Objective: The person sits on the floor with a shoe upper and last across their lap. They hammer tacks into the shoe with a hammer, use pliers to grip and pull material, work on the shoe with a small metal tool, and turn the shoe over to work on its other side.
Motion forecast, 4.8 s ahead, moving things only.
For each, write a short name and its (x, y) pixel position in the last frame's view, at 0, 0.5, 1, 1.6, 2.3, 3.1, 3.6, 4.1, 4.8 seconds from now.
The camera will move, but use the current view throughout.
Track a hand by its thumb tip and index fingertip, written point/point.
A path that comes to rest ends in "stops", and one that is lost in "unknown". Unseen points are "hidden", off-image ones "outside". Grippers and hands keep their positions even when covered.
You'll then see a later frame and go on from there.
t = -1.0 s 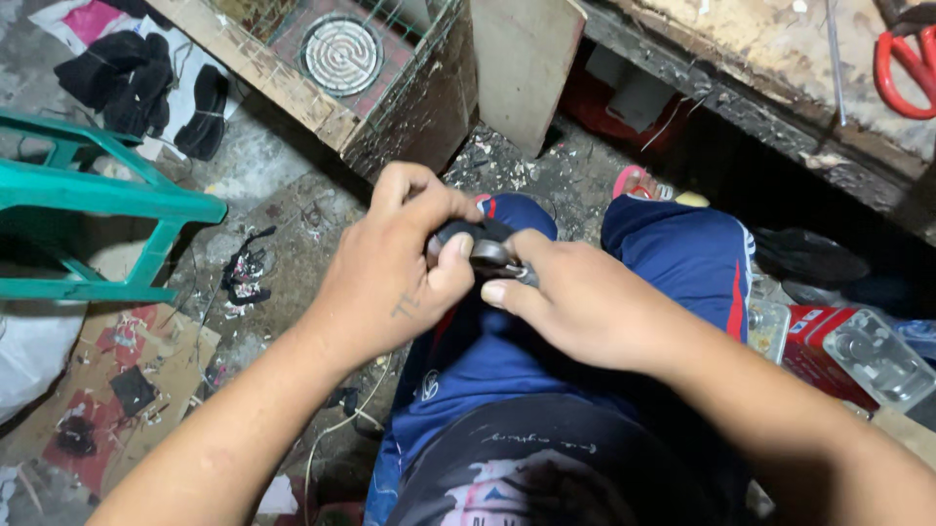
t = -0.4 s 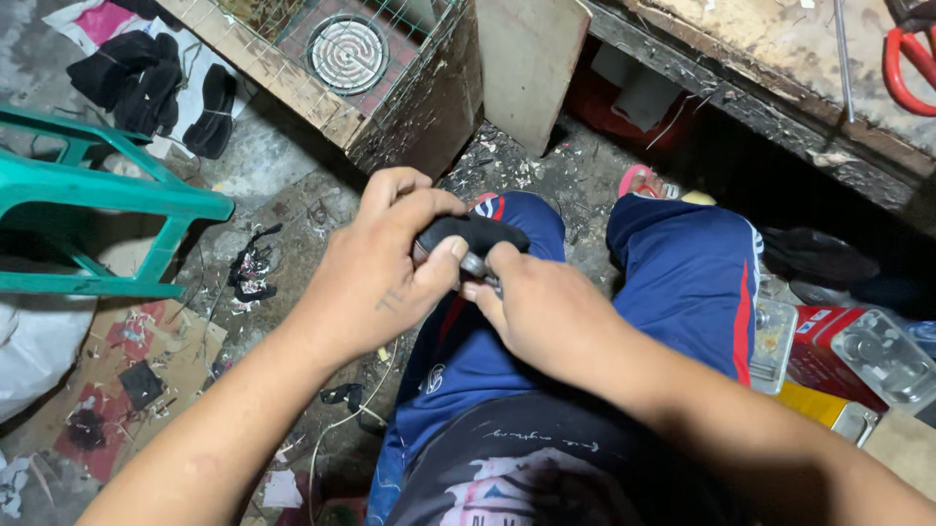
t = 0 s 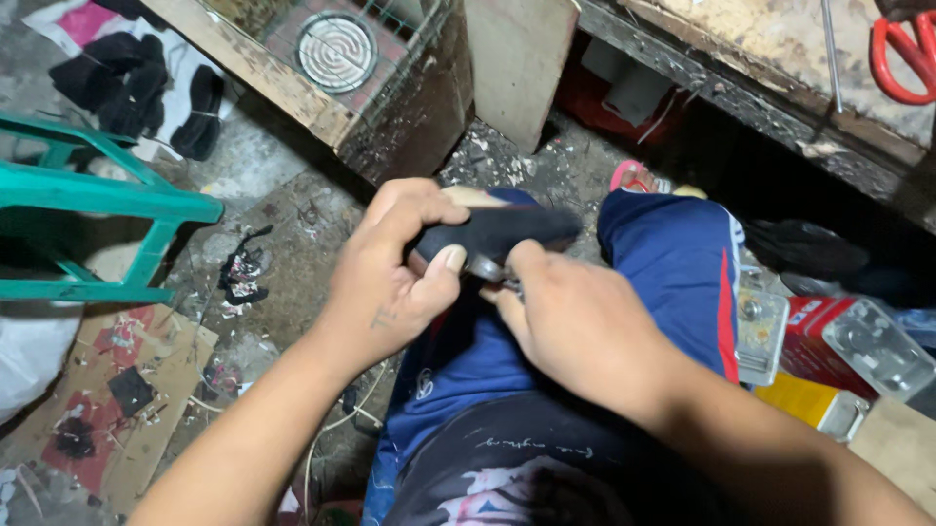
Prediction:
black shoe upper on a last: (494, 234) (553, 255) (561, 264) (567, 257) (608, 269) (599, 258) (593, 246) (601, 257) (599, 309)
metal pincer pliers with grey handles: (505, 281) (531, 297) (528, 306) (556, 326) (670, 391) stops
wooden-handled hammer: hidden outside outside outside outside (702, 279) (630, 254) (785, 135) outside
left hand: (455, 261)/(451, 218) (503, 282)/(509, 240) (505, 284)/(508, 241) (504, 265)/(505, 238) (556, 266)/(543, 249) (555, 289)/(545, 223) (546, 285)/(544, 226) (543, 295)/(534, 222) (591, 242)/(616, 202)
right hand: (498, 302)/(530, 284) (532, 323)/(545, 308) (532, 322)/(551, 318) (560, 345)/(574, 325) (909, 187)/outside (663, 301)/(668, 271) (616, 313)/(637, 276) (763, 194)/(801, 163) (660, 267)/(672, 216)

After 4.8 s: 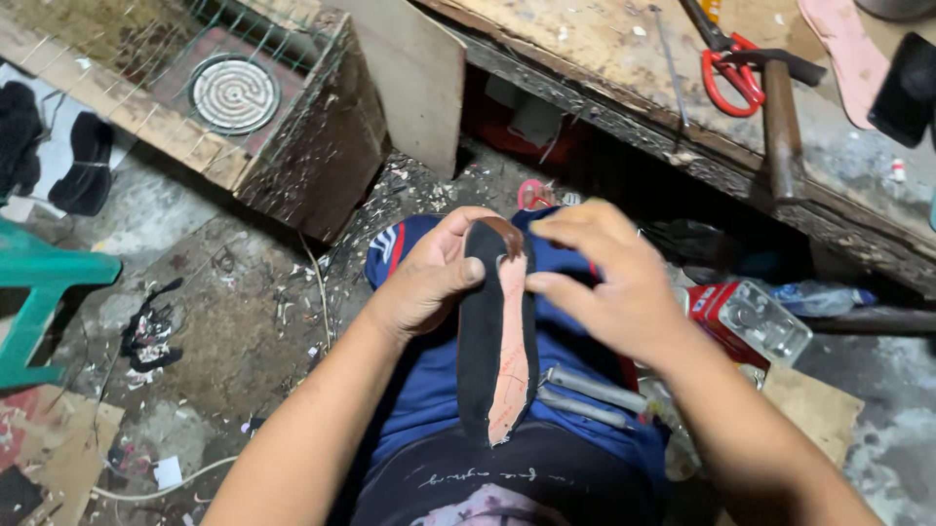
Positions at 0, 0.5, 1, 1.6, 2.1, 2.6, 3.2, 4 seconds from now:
black shoe upper on a last: (496, 330) (528, 337) (511, 332) (559, 300) (544, 317) (528, 331) (520, 350) (506, 370)
metal pincer pliers with grey handles: (582, 396) (582, 396) (628, 379) (611, 326) (592, 323) (596, 323) (569, 373) (551, 384)
left hand: (476, 267)/(502, 226) (562, 325)/(540, 217) (550, 296)/(561, 240) (575, 314)/(588, 260) (572, 307)/(588, 267) (575, 303)/(588, 276) (526, 367)/(540, 317) (513, 384)/(526, 338)
right hand: (546, 283)/(550, 235) (584, 266)/(589, 246) (608, 397)/(605, 371) (616, 344)/(621, 319) (612, 335)/(613, 324) (595, 337)/(606, 322) (571, 401)/(561, 362) (597, 419)/(579, 388)

